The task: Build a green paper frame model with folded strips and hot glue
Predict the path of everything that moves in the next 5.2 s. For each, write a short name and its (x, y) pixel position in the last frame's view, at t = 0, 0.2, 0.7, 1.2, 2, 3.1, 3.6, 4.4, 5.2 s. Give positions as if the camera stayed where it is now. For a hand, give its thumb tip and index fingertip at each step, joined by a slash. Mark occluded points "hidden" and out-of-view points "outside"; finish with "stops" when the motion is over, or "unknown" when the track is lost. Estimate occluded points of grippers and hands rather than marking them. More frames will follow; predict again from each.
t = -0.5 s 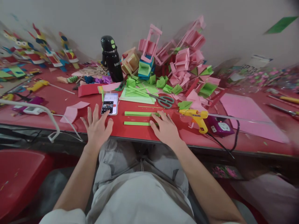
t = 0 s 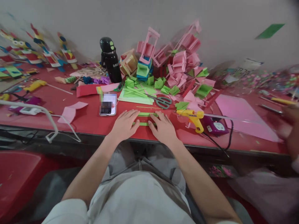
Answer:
yellow hot glue gun: (193, 116) (193, 116) (193, 116) (193, 116) (162, 107) (150, 108) (156, 108) (172, 109) (195, 117)
left hand: (136, 121)/(139, 113) (139, 120)/(141, 114) (138, 122)/(141, 115) (135, 119)/(140, 113) (129, 119)/(137, 107) (128, 121)/(136, 107) (128, 121)/(137, 107) (128, 121)/(136, 109) (129, 121)/(136, 110)
right hand: (150, 122)/(150, 115) (150, 122)/(150, 115) (177, 125)/(175, 125) (190, 124)/(197, 121) (160, 116)/(166, 108) (155, 115)/(155, 107) (161, 116)/(161, 109) (178, 118)/(178, 112) (191, 121)/(194, 121)

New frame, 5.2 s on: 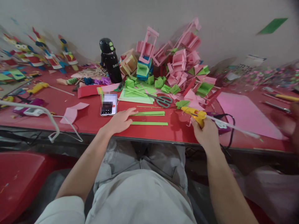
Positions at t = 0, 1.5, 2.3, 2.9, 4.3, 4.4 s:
left hand: (130, 121)/(137, 109) (131, 113)/(139, 110) (130, 114)/(137, 114) (129, 119)/(134, 120) (140, 127)/(138, 118) (140, 127)/(138, 118)
right hand: (192, 120)/(195, 120) (157, 113)/(155, 113) (159, 113)/(156, 115) (163, 118)/(158, 120) (157, 121)/(152, 117) (157, 122)/(152, 116)

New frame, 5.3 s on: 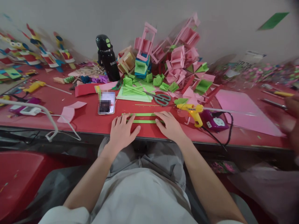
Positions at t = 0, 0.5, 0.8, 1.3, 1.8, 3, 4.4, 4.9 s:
right hand: (157, 120)/(153, 114) (160, 121)/(157, 120) (161, 121)/(158, 121) (161, 121)/(158, 120) (161, 121)/(158, 121) (161, 121)/(154, 115) stops

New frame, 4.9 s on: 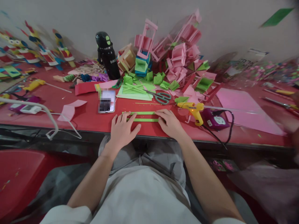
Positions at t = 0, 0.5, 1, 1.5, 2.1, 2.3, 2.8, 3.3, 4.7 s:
left hand: (139, 125)/(136, 114) (139, 124)/(135, 114) (133, 118)/(134, 113) (134, 121)/(135, 111) (133, 115)/(136, 112) (132, 113)/(134, 113) (135, 112)/(133, 114) stops
right hand: (160, 119)/(153, 114) (160, 119)/(154, 114) (160, 118)/(157, 113) (160, 117)/(159, 112) (146, 114)/(142, 113) stops

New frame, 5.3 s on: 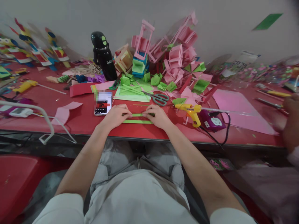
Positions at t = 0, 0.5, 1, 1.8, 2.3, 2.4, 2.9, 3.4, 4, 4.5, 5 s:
folded green paper strip: (142, 122) (142, 122) (142, 122) (143, 122) (143, 122) (144, 121) (145, 115) (141, 112) (144, 102) (144, 93) (153, 84)
left hand: (133, 113)/(133, 116) (139, 126)/(138, 117) (136, 126)/(136, 115) (128, 122)/(130, 122) (128, 123)/(130, 123) (128, 123)/(131, 122) (130, 116)/(131, 116) (126, 113)/(123, 105) (129, 91)/(124, 88) (140, 74)/(135, 76) (134, 72)/(136, 80)
right hand: (142, 115)/(140, 116) (143, 115)/(141, 115) (145, 113)/(142, 114) (159, 123)/(159, 123) (159, 122)/(160, 122) (159, 121)/(159, 120) (161, 114)/(160, 115) (164, 118)/(162, 117) (152, 111)/(152, 108) (138, 92)/(142, 99) (149, 78)/(149, 91)

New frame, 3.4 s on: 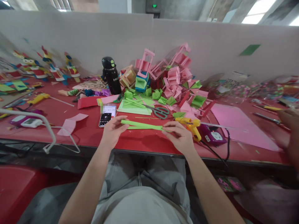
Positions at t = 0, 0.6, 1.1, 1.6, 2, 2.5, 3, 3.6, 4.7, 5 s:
folded green paper strip: (143, 125) (145, 116) (145, 107) (154, 99) (147, 66) (143, 65) (153, 71) (156, 100) (134, 112) (134, 111)
pink paper frame model: (145, 63) (145, 63) (145, 63) (145, 63) (147, 61) (147, 62) (139, 63) (138, 92) (141, 98) (141, 98)
left hand: (129, 126)/(126, 118) (132, 106)/(128, 103) (142, 91)/(138, 92) (137, 89)/(139, 95) (137, 94)/(138, 98) (136, 94)/(138, 98) (126, 91)/(131, 93) (136, 97)/(136, 98) (131, 105)/(128, 106) (128, 105)/(124, 105)
right hand: (165, 132)/(163, 131) (153, 125)/(153, 122) (140, 107)/(144, 113) (150, 95)/(150, 106) (139, 71)/(141, 75) (139, 70)/(140, 73) (141, 73)/(147, 81) (151, 91)/(153, 98) (138, 113)/(141, 115) (144, 113)/(146, 117)

